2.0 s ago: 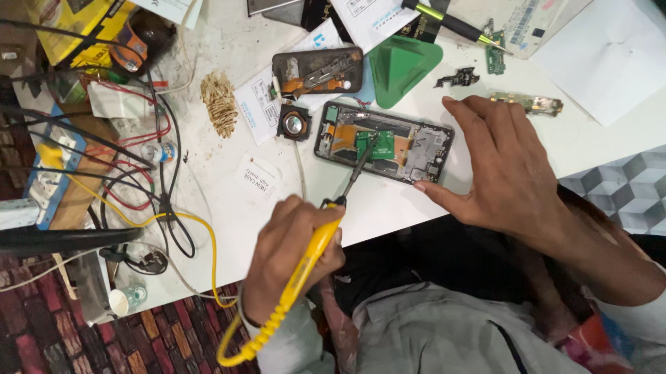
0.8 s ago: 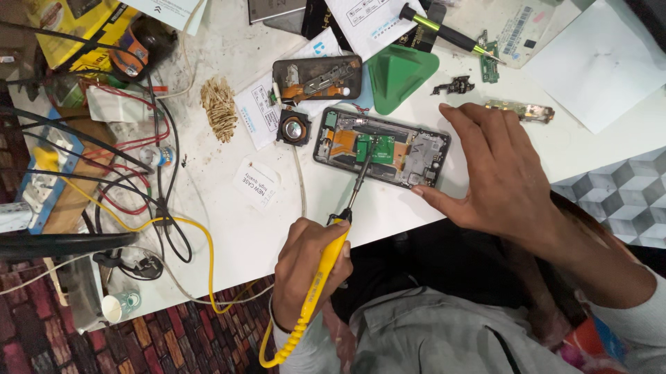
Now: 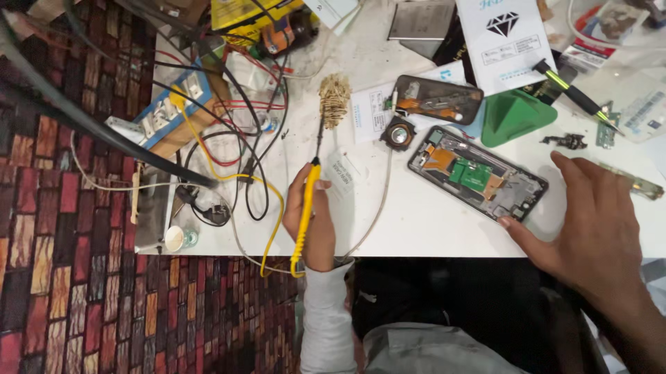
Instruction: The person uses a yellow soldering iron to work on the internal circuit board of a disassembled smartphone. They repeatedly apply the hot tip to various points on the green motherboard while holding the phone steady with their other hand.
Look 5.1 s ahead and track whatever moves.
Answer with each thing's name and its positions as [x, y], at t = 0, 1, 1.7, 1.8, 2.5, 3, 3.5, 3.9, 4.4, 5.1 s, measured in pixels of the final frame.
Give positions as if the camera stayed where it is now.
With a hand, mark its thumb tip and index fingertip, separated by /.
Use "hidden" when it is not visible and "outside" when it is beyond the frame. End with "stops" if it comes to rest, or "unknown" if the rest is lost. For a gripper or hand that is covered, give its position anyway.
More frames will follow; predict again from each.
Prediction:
yellow soldering iron: [311, 185] [394, 262] [433, 273] [436, 279] [426, 254] [407, 257] [403, 244] [404, 241] [408, 242] [422, 250]
disassembled smartphone frame: [478, 177] [485, 179] [500, 189] [505, 194] [522, 202] [520, 190] [515, 180] [515, 177] [512, 173] [510, 172]
left hand: [318, 184]/[308, 166] [405, 262]/[389, 245] [446, 269]/[435, 257] [448, 274]/[437, 261] [438, 247]/[423, 238] [421, 249]/[408, 242] [416, 240]/[402, 231] [420, 236]/[406, 226] [419, 236]/[406, 227] [437, 241]/[424, 231]
right hand: [511, 221]/[560, 157] [515, 224]/[580, 153] [515, 246]/[597, 168] [515, 249]/[599, 172] [555, 239]/[656, 163] [528, 251]/[621, 171] [525, 232]/[581, 174] [518, 234]/[583, 172] stops

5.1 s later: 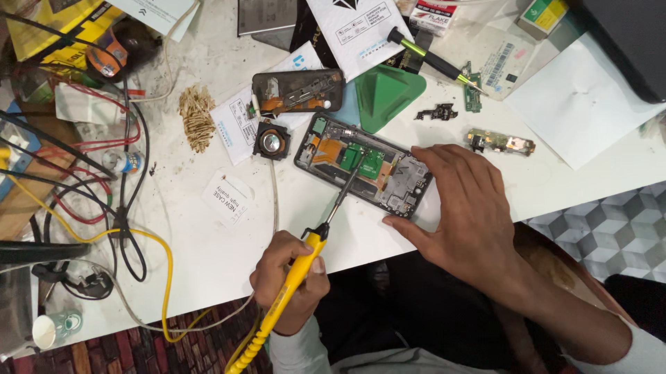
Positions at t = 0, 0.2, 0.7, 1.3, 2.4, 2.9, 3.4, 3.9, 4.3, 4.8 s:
yellow soldering iron: [303, 264] [309, 264] [300, 203] [319, 230] [282, 257] [287, 251] [286, 236] [256, 174] [244, 207] [329, 257]
left hand: [317, 250]/[301, 244] [323, 252]/[309, 243] [330, 206]/[320, 179] [343, 233]/[332, 206] [303, 244]/[286, 231] [309, 244]/[292, 229] [307, 231]/[295, 214] [282, 177]/[280, 163] [271, 202]/[266, 187] [337, 264]/[338, 236]

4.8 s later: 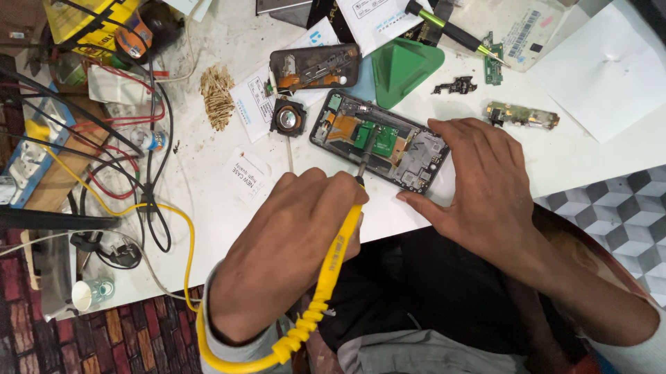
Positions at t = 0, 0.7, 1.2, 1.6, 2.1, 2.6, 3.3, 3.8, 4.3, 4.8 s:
yellow soldering iron: [347, 226] [209, 213] [207, 208] [208, 205] [210, 206] [244, 242] [340, 261] [341, 257] [342, 256] [345, 253]
left hand: [354, 234]/[356, 205] [219, 209]/[201, 202] [213, 198]/[204, 190] [214, 195]/[204, 185] [216, 194]/[207, 185] [251, 245]/[238, 235] [355, 253]/[335, 242] [351, 249]/[334, 239] [352, 247]/[335, 237] [349, 242]/[337, 233]
right hand: [404, 198]/[437, 123] [401, 199]/[427, 129] [404, 196]/[425, 130] [406, 198]/[429, 132] [403, 198]/[428, 133] [400, 200]/[431, 130] stops

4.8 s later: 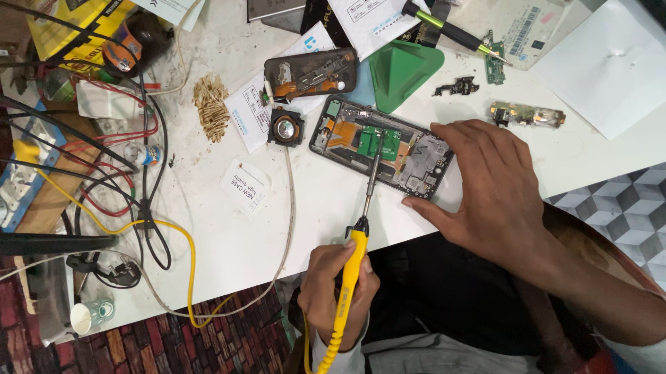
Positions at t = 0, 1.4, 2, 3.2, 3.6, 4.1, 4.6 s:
yellow soldering iron: [355, 259] [340, 267] [343, 262] [307, 249] [311, 253] [314, 252] [317, 252]
left hand: [359, 247]/[346, 239] [352, 258]/[335, 247] [357, 255]/[344, 238] [319, 245]/[305, 228] [325, 247]/[307, 227] [328, 247]/[312, 227] [331, 248]/[317, 227]

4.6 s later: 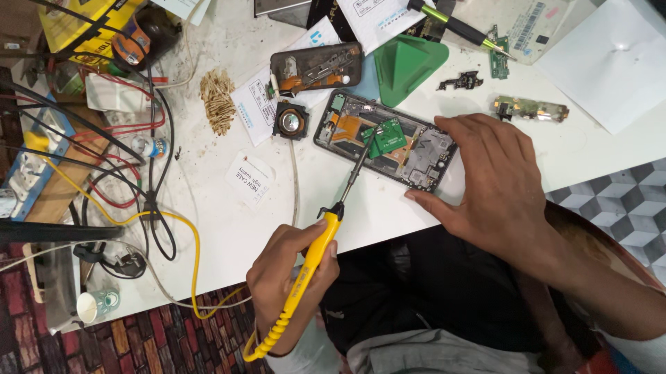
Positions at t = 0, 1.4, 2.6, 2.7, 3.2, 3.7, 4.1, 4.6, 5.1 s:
yellow soldering iron: [319, 244] [272, 147] [172, 228] [163, 223] [177, 205] [181, 204] [217, 238] [348, 261] [358, 242]
left hand: [334, 241]/[320, 219] [305, 162]/[297, 147] [161, 233]/[164, 217] [158, 223]/[159, 213] [181, 193]/[178, 191] [185, 191]/[184, 187] [214, 242]/[210, 230] [358, 257]/[340, 254] [368, 240]/[350, 233]
right hand: [413, 195]/[446, 121] [411, 195]/[444, 120] [410, 194]/[433, 127] [410, 194]/[431, 125] [414, 195]/[436, 127] [412, 195]/[434, 126] [412, 195]/[439, 127] [402, 195]/[442, 122] [407, 195]/[447, 120]

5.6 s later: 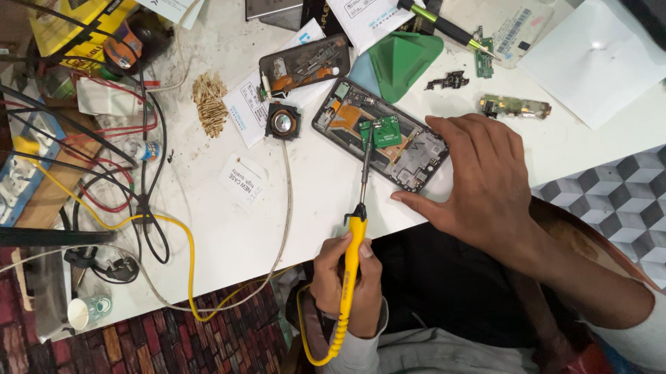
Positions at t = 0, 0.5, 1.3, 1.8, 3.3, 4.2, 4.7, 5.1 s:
yellow soldering iron: [354, 244] [360, 247] [334, 243] [341, 238] [334, 227] [357, 177] [418, 182] [412, 196]
left hand: [364, 241]/[345, 235] [373, 247]/[357, 234] [352, 243]/[331, 227] [355, 240]/[336, 224] [348, 223]/[328, 233] [455, 338]/[412, 282] [414, 245]/[423, 207] [413, 230]/[436, 220]
right hand: [396, 197]/[435, 122] [397, 197]/[435, 122] [396, 198]/[435, 122] [395, 198]/[433, 122] [371, 300]/[369, 235] [392, 231]/[390, 203] [458, 237]/[453, 217] [459, 255]/[452, 222]

